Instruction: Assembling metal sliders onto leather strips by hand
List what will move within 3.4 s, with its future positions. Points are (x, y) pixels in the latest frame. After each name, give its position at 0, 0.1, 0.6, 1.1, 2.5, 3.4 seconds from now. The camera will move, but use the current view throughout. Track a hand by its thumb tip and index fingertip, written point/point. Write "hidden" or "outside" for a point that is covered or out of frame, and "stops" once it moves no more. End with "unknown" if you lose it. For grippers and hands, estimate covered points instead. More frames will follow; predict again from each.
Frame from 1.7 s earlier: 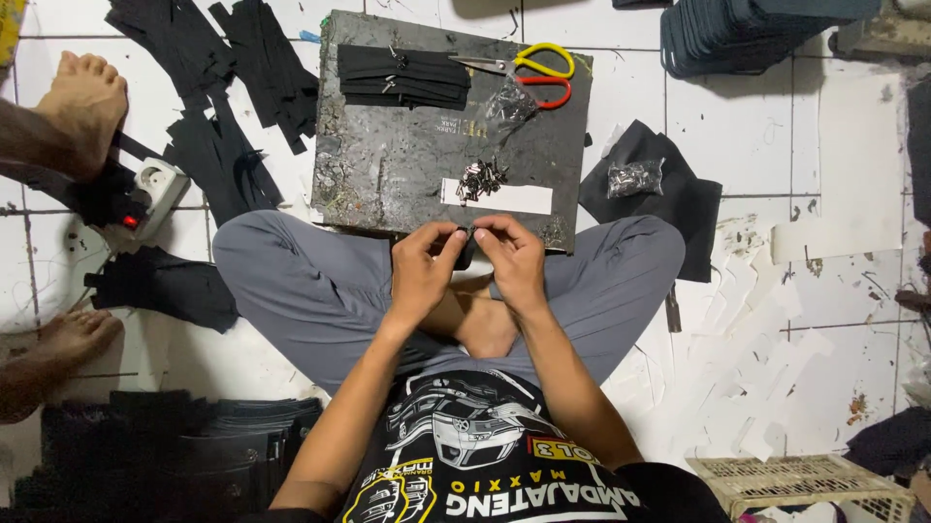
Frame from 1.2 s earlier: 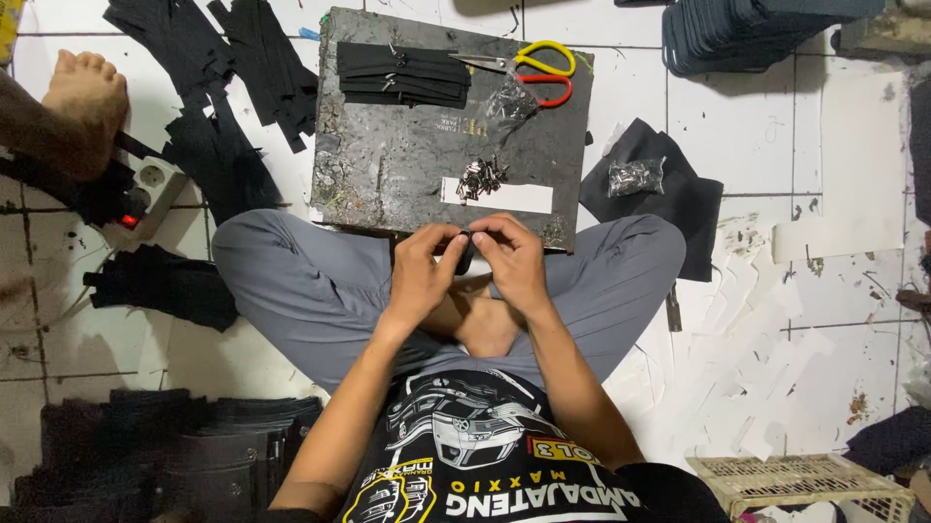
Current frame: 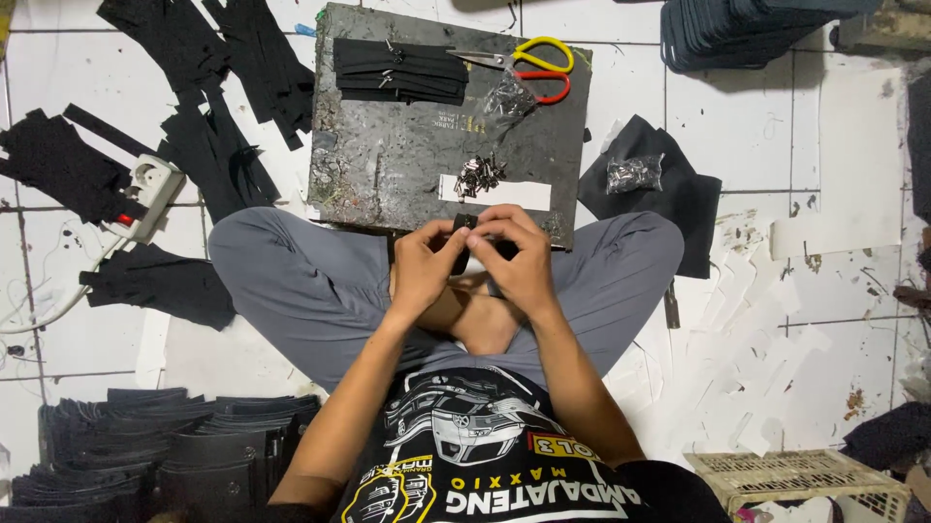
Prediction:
right hand: (469, 239)/(473, 235) (483, 226)/(484, 221) (475, 232)/(475, 227) stops

